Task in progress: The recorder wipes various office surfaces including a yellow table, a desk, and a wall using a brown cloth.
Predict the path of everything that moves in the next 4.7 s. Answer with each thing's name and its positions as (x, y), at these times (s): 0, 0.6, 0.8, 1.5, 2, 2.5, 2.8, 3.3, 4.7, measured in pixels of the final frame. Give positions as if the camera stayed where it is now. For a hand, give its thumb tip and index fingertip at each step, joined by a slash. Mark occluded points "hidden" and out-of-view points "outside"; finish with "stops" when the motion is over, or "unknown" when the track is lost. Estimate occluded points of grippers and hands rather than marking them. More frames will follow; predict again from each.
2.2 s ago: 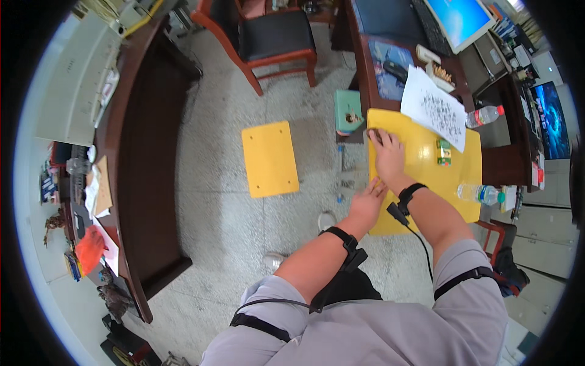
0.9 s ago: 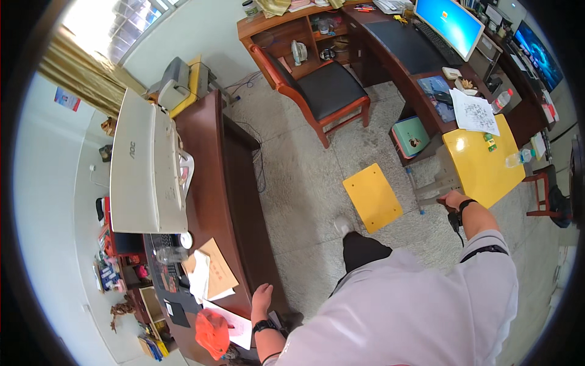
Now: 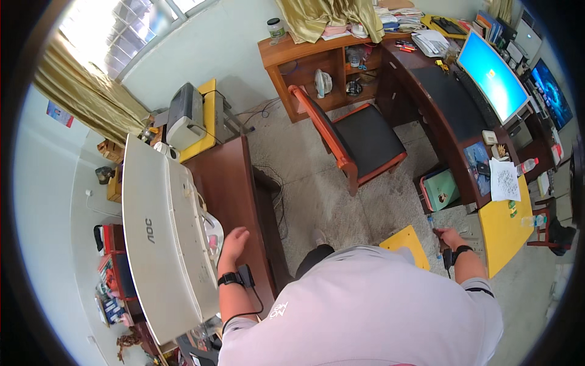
brown cloth: (439, 234) (428, 238) (418, 231) (385, 188) (359, 159) (362, 173) (370, 185) (375, 184) (328, 50)
wooden chair with black padding: (356, 143) (356, 143) (356, 143) (356, 143) (350, 145) (355, 153) (367, 159) (373, 165) (373, 173)
left hand: (246, 234)/(244, 229) (299, 136)/(300, 129) (299, 123)/(298, 110) (293, 100)/(294, 100) (299, 105)/(294, 109) (308, 106)/(293, 104) (326, 102)/(313, 104) (329, 101)/(314, 106) (229, 60)/(231, 63)
right hand: (440, 236)/(434, 232) (428, 241)/(423, 233) (419, 233)/(416, 227) (388, 191)/(383, 188) (363, 158)/(362, 154) (370, 171)/(367, 167) (376, 182)/(373, 179) (382, 181)/(380, 179) (329, 45)/(326, 47)

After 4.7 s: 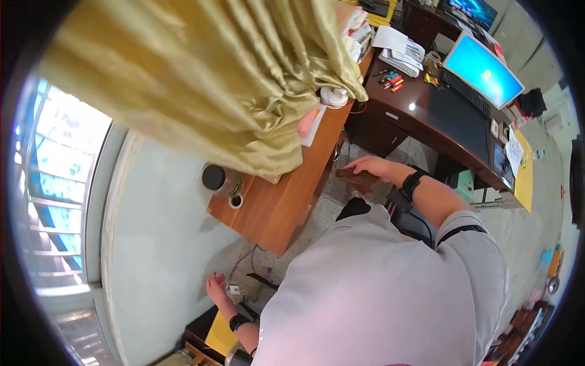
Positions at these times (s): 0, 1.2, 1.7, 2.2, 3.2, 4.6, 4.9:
brown cloth: (358, 178) (439, 140) (440, 124) (441, 127) (451, 121) (415, 91) (414, 103)
bunch of pens and lighters: (390, 81) (390, 81) (391, 79) (387, 83) (389, 85) (372, 76) (364, 76)
left hand: (213, 274)/(215, 271) (377, 97)/(372, 90) (395, 100)/(391, 74) (389, 96)/(381, 73) (386, 89)/(382, 82) (378, 82)/(374, 80) (370, 82)/(367, 79)
right hand: (356, 172)/(344, 171) (444, 134)/(437, 131) (443, 121)/(436, 119) (444, 124)/(437, 122) (451, 121)/(452, 117) (414, 96)/(413, 88) (420, 110)/(413, 99)

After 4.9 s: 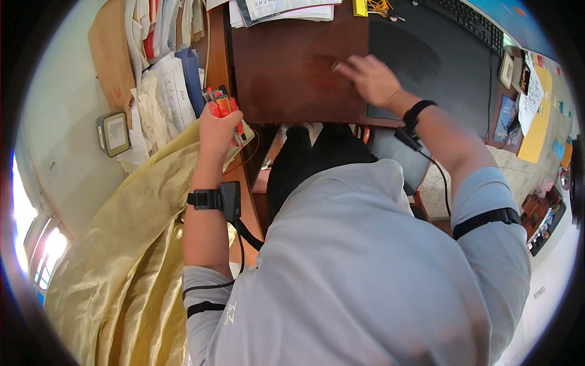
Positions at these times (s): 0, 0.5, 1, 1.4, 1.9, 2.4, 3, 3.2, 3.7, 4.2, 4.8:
brown cloth: (344, 69) (352, 64) (353, 89) (350, 39) (381, 82) (361, 86) (475, 102) (434, 64) (444, 86) (420, 63) (475, 102)
bunch of pens and lighters: (223, 107) (233, 106) (232, 110) (231, 112) (227, 116) (243, 109) (257, 89) (256, 95) (244, 104) (249, 107) (263, 92)
left hand: (237, 112)/(231, 105) (248, 110)/(240, 103) (245, 113)/(238, 107) (245, 117)/(238, 112) (242, 120)/(236, 115) (254, 115)/(248, 109) (261, 99)/(256, 91) (259, 104)/(254, 96) (249, 108)/(243, 99) (253, 110)/(247, 102) (265, 100)/(259, 91)
right hand: (358, 79)/(340, 63) (361, 79)/(347, 58) (370, 100)/(347, 85) (344, 53)/(341, 32) (394, 94)/(379, 78) (374, 101)/(365, 80) (470, 105)/(478, 94) (431, 79)/(434, 63) (442, 102)/(443, 82) (420, 77)/(419, 62) (468, 108)/(476, 97)

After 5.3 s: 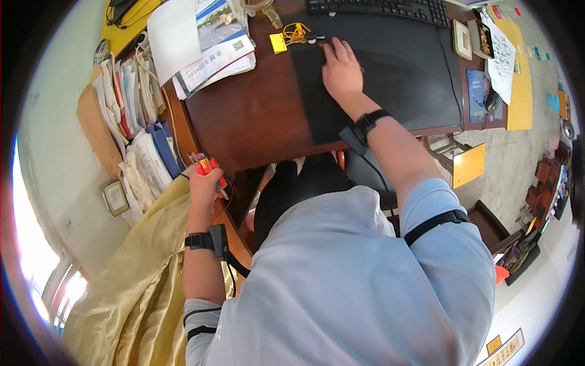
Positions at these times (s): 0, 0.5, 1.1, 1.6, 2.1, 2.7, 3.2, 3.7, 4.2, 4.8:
brown cloth: (336, 53) (297, 43) (312, 21) (391, 29) (351, 22) (406, 27) (398, 49) (411, 79) (449, 74) (366, 75)
bunch of pens and lighters: (207, 168) (211, 179) (203, 168) (203, 168) (205, 168) (202, 166) (216, 158) (213, 141) (208, 161) (212, 160)
keys with yellow tag and cord: (292, 36) (269, 33) stops
left hand: (220, 171)/(213, 164) (223, 179)/(216, 174) (217, 171)/(211, 164) (216, 171)/(210, 164) (219, 172)/(213, 166) (215, 168)/(209, 162) (228, 161)/(223, 154) (226, 148)/(220, 140) (220, 164)/(214, 157) (224, 164)/(217, 158)
right hand: (328, 63)/(324, 45) (299, 57)/(293, 39) (306, 35)/(306, 18) (385, 39)/(389, 26) (348, 35)/(346, 18) (398, 34)/(401, 23) (394, 62)/(396, 47) (410, 94)/(410, 75) (445, 79)/(452, 70) (368, 90)/(361, 69)

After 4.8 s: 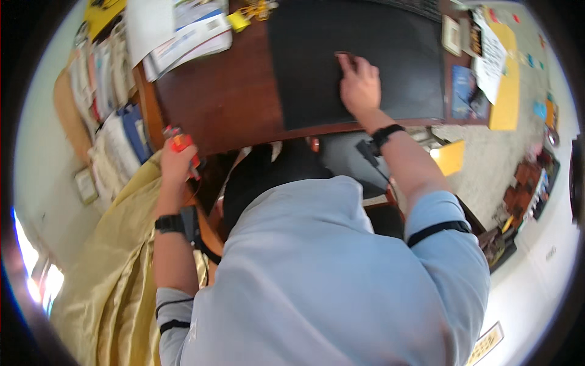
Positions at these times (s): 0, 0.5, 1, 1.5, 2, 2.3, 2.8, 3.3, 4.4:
brown cloth: (346, 60) (339, 43) (254, 35) (235, 57) (208, 66) (190, 67) (170, 88) (197, 134) (205, 146)
bunch of pens and lighters: (181, 144) (174, 153) (168, 165) (170, 169) (173, 171) (173, 169) (172, 170) (169, 180) (169, 190)
left hand: (192, 148)/(186, 141) (187, 155)/(180, 150) (181, 167)/(175, 163) (181, 169)/(175, 166) (183, 175)/(177, 169) (182, 174)/(177, 166) (182, 174)/(177, 167) (179, 181)/(174, 175) (180, 189)/(174, 187)
right hand: (347, 76)/(341, 54) (335, 58)/(329, 38) (259, 50)/(247, 35) (232, 77)/(226, 55) (206, 84)/(202, 61) (186, 87)/(185, 63) (182, 105)/(168, 90) (212, 134)/(191, 132) (217, 144)/(200, 148)

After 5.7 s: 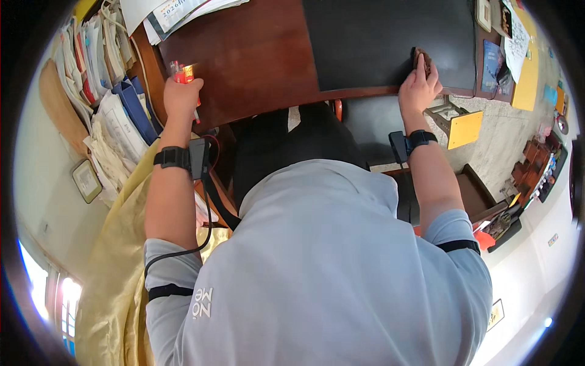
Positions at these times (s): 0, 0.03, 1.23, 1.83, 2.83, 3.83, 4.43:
brown cloth: (420, 59) (417, 58) (403, 55) (453, 66) (470, 75) (460, 26) outside
bunch of pens and lighters: (184, 77) (185, 75) (180, 64) (184, 63) (204, 58) stops
left hand: (199, 80)/(186, 80) (201, 79)/(187, 79) (194, 66)/(170, 68) (200, 66)/(163, 68) (263, 33)/(263, 66) (270, 37)/(271, 71) (271, 39)/(270, 72)
right hand: (415, 73)/(419, 56) (410, 72)/(413, 54) (408, 75)/(407, 56) (448, 75)/(462, 68) (467, 90)/(472, 77) (455, 27)/(465, 31) outside

